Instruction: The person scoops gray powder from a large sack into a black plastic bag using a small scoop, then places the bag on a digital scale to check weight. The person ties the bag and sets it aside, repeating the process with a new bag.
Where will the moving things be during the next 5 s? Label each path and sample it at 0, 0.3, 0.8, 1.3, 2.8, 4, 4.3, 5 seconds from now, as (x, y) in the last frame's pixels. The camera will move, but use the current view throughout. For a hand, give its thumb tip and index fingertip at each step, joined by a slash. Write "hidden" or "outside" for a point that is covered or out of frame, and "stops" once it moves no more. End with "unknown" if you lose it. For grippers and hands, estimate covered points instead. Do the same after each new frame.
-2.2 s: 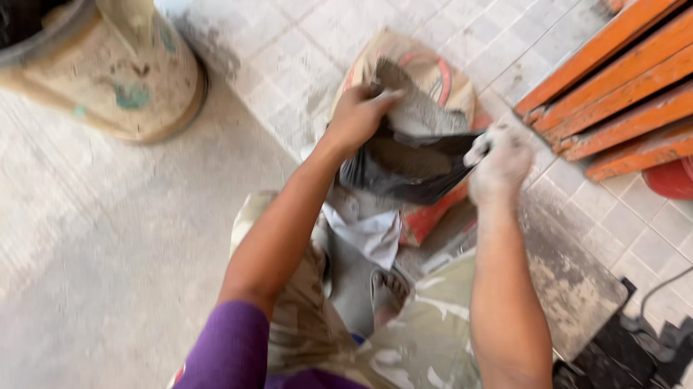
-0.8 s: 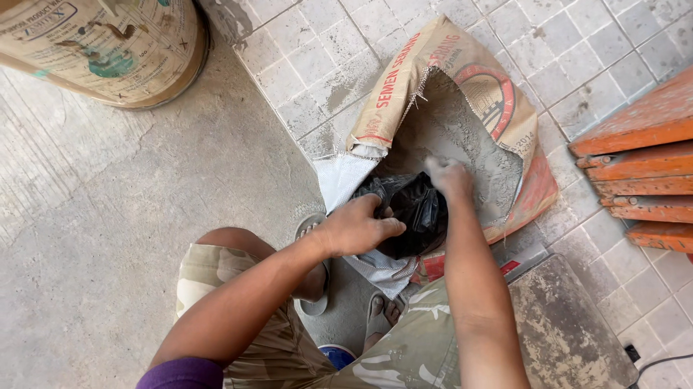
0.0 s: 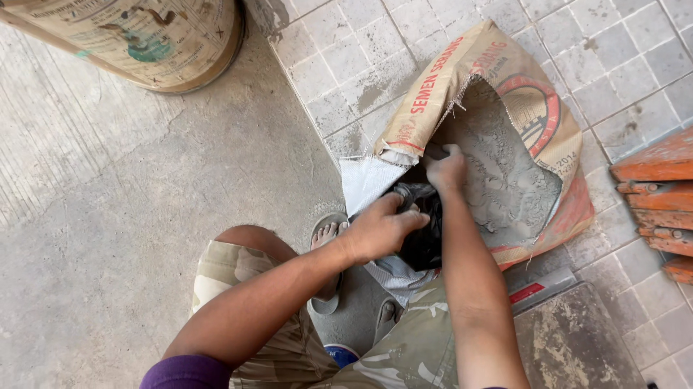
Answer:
black plastic bag of gray powder: (420, 229) (434, 230) (415, 254) (428, 253) (415, 215) (396, 257) (410, 254) (441, 231)
small gray cup scoop: (436, 153) (443, 152) (432, 207) (457, 212) (445, 149) (431, 206) (467, 182) (458, 180)
left hand: (425, 217)/(415, 222) (425, 198)/(424, 209) (428, 178)/(430, 180) (436, 181)/(433, 183) (434, 221)/(427, 226) (406, 168)/(413, 173) (410, 175)/(414, 177) (448, 188)/(438, 191)
right hand: (424, 152)/(444, 147) (447, 149)/(461, 146) (432, 208)/(443, 196) (441, 218)/(486, 189) (428, 151)/(457, 144) (407, 233)/(414, 224) (445, 196)/(490, 183) (478, 205)/(483, 208)

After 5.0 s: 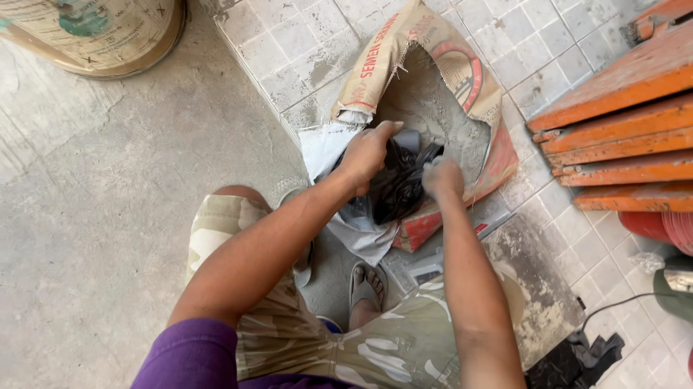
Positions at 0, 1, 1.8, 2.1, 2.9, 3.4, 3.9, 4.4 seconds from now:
black plastic bag of gray powder: (396, 182) (467, 196) (645, 354) (645, 377) (613, 358) stops
left hand: (398, 120)/(390, 134) (474, 117)/(455, 129) outside/(666, 290) outside/(680, 328) (623, 320)/(616, 270) (623, 325)/(617, 283) (671, 340)/(641, 266) (679, 329)/(650, 262)
right hand: (425, 164)/(429, 168) (534, 180)/(557, 208) outside outside (658, 373)/outside (648, 363)/outside outside outside

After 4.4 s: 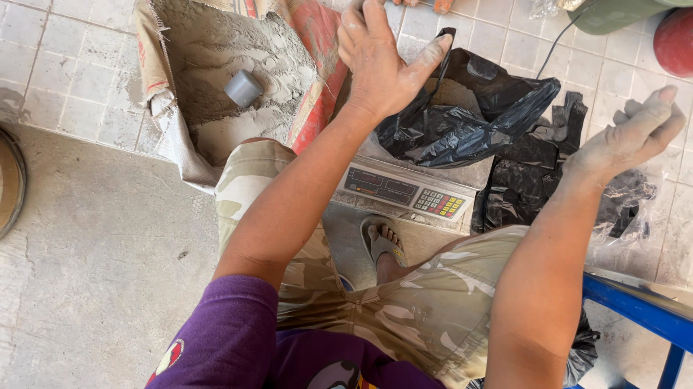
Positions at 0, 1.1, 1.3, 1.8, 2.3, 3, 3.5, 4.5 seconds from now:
left hand: (447, 39)/(383, 4) (441, 53)/(393, 13) (446, 55)/(393, 25) (461, 68)/(419, 27) (465, 70)/(425, 29) (463, 77)/(432, 43) (467, 71)/(442, 75) (472, 72)/(441, 78)
right hand: (668, 102)/(645, 104) (629, 89)/(622, 121) (625, 90)/(619, 117) (586, 86)/(597, 92) (594, 87)/(602, 94) (541, 88)/(576, 86) (508, 85)/(563, 89) (522, 86)/(567, 84)

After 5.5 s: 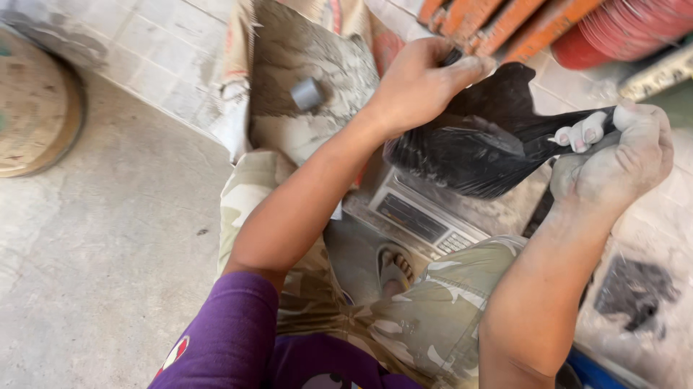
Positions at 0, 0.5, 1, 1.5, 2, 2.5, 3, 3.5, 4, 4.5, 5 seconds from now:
black plastic bag of gray powder: (476, 138) (302, 127) (267, 111) (251, 104) (258, 119) (267, 139) (257, 135) (241, 128) (242, 132) (229, 119) (224, 119)
small gray cup scoop: (307, 94) (307, 94) (336, 51) (323, 59) (313, 65) (294, 86) (318, 114) (318, 119) (312, 101) (310, 19) (337, 46)
left hand: (489, 62)/(435, 77) (267, 78)/(264, 80) (284, 137)/(274, 139) (251, 112)/(254, 119) (253, 105)/(263, 112) (224, 97)/(248, 106) (232, 103)/(257, 114) (227, 98)/(249, 115) (221, 94)/(247, 109) (214, 97)/(248, 113) (217, 99)/(248, 118)
right hand: (615, 118)/(622, 127) (375, 61)/(375, 68) (284, 25)/(296, 9) (302, 79)/(310, 85) (298, 75)/(281, 42) (255, 71)/(269, 66) (291, 125)/(297, 96) (287, 126)/(292, 114) (290, 120)/(294, 87) (289, 48)/(290, 1) (318, 61)/(333, 27)

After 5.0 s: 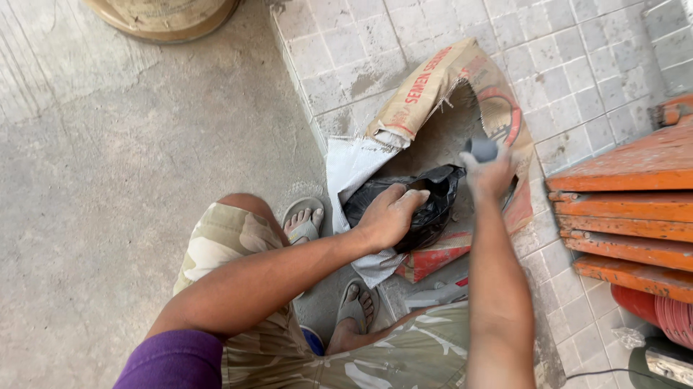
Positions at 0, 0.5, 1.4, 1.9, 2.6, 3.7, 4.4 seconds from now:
black plastic bag of gray powder: (414, 205) (421, 213) (580, 295) outside outside outside outside
small gray cup scoop: (482, 151) hidden hidden (447, 182) stops
left hand: (424, 189)/(417, 202) (445, 195)/(431, 202) (659, 271)/(655, 262) outside outside/(622, 384) outside/(605, 347) outside/(604, 346)
right hand: (463, 156)/(498, 142) (432, 192)/(454, 187) (617, 311)/(618, 294) outside outside outside outside

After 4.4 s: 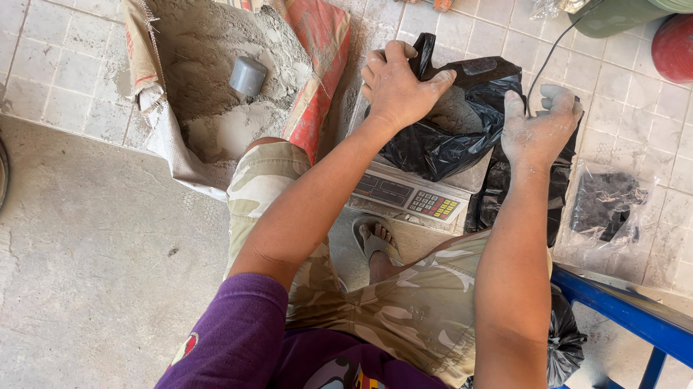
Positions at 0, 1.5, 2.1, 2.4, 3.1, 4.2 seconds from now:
black plastic bag of gray powder: (449, 119) (442, 121) (328, 95) (226, 115) (174, 126) (153, 131)
small gray cup scoop: (248, 76) (248, 76) (248, 76) hidden hidden (219, 63)
left hand: (451, 75)/(410, 57) (438, 64)/(436, 80) (271, 30)/(239, 63) (152, 80)/(166, 99) (157, 145)/(172, 149) (135, 135)/(168, 144)
right hand: (513, 95)/(543, 91) (511, 105)/(516, 103) (409, 41)/(403, 24) (307, 56)/(308, 55) (242, 51)/(263, 35) (206, 56)/(211, 46)

